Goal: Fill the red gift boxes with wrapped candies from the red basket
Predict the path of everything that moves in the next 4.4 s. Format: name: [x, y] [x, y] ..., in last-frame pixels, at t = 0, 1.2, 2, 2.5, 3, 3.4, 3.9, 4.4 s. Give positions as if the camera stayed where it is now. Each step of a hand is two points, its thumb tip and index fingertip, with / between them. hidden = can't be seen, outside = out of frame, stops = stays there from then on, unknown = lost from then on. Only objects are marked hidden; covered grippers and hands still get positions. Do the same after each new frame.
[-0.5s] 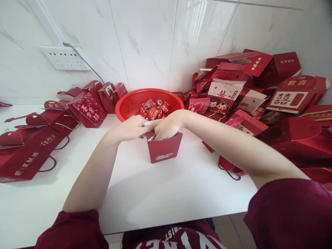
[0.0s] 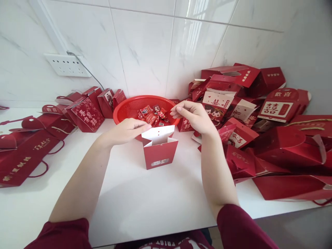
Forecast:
left hand: [151, 126]/[149, 135] [134, 126]/[131, 134] stops
right hand: [177, 108]/[172, 113] [157, 132]/[161, 134] [157, 131]/[160, 134] [157, 131]/[160, 134] [161, 134]/[157, 137] [155, 135]/[157, 138] [154, 133]/[152, 136] [156, 121]/[152, 121]

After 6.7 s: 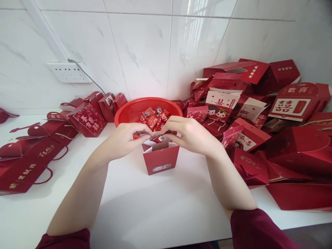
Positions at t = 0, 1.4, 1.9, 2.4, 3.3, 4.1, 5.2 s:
small orange-red wrapped candy: hidden hidden hidden hidden [148, 115] [147, 96] [164, 134]
left hand: [151, 135]/[154, 137] [149, 140]/[154, 142] [150, 139]/[154, 141] [137, 119]/[139, 115] [147, 121]/[146, 120] [149, 103]/[147, 108] [162, 143]/[157, 147]

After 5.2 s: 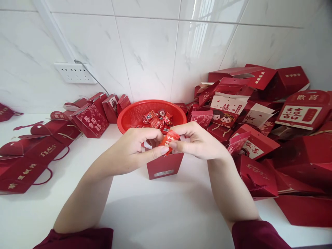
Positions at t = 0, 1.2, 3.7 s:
red gift box with white flap and window: [164, 165] [168, 169] [106, 122]
small orange-red wrapped candy: [170, 140] [188, 157] hidden
left hand: [168, 149]/[163, 153] [167, 179]/[171, 167] [101, 116]/[98, 117]
right hand: [169, 145]/[173, 152] [196, 162]/[186, 158] [172, 149]/[171, 149]

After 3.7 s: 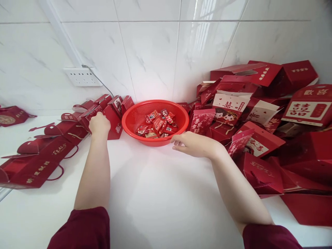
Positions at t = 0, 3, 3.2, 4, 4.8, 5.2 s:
red gift box with white flap and window: [112, 122] [111, 116] stops
second red gift box with oval window: [310, 209] [310, 209] [310, 209] [310, 209] outside [279, 216]
right hand: [174, 147]/[173, 147] [235, 119]/[231, 123] [236, 114]/[233, 118] outside outside [318, 188]/[293, 178]

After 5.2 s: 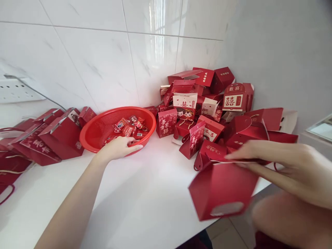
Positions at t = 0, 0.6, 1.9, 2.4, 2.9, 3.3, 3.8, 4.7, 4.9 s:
second red gift box with oval window: [223, 190] [152, 173] [133, 180] [123, 178] [125, 181] [131, 176] stops
red and gold candy packet with bride and groom: hidden hidden hidden [126, 135] [126, 135] [123, 123] [118, 142] [114, 128] [115, 128]
left hand: [142, 146]/[137, 144] [148, 151]/[151, 151] [131, 166]/[127, 176] [117, 157]/[111, 172] [123, 161]/[124, 173] [115, 130]/[114, 139] [113, 132]/[114, 136] [119, 137]/[123, 136] [119, 138]/[122, 141]
right hand: [233, 161]/[221, 158] [162, 150]/[155, 149] [147, 160]/[154, 169] [127, 131]/[122, 131] [118, 131]/[119, 127] [126, 119]/[121, 119] [132, 124]/[129, 123] [121, 138]/[126, 141] [121, 141]/[125, 143]

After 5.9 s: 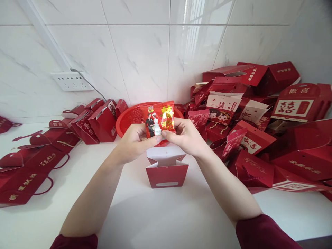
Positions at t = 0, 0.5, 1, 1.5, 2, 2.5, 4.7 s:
second red gift box with oval window: [167, 170] [167, 170] [167, 170] [170, 171] [163, 162] [161, 157] [151, 162]
red and gold candy packet with bride and groom: [159, 120] [156, 121] [160, 127] [165, 146] [161, 147] hidden hidden
left hand: [163, 136]/[163, 138] [159, 135]/[156, 144] [161, 146]/[158, 150] [162, 174]/[170, 150] [148, 149]/[157, 154] [151, 148]/[165, 150] [136, 127]/[137, 129]
right hand: [160, 133]/[160, 134] [160, 140]/[157, 140] [167, 143]/[165, 138] [175, 146]/[178, 146] [173, 141]/[159, 142] [158, 161]/[159, 159] [153, 144]/[154, 142]

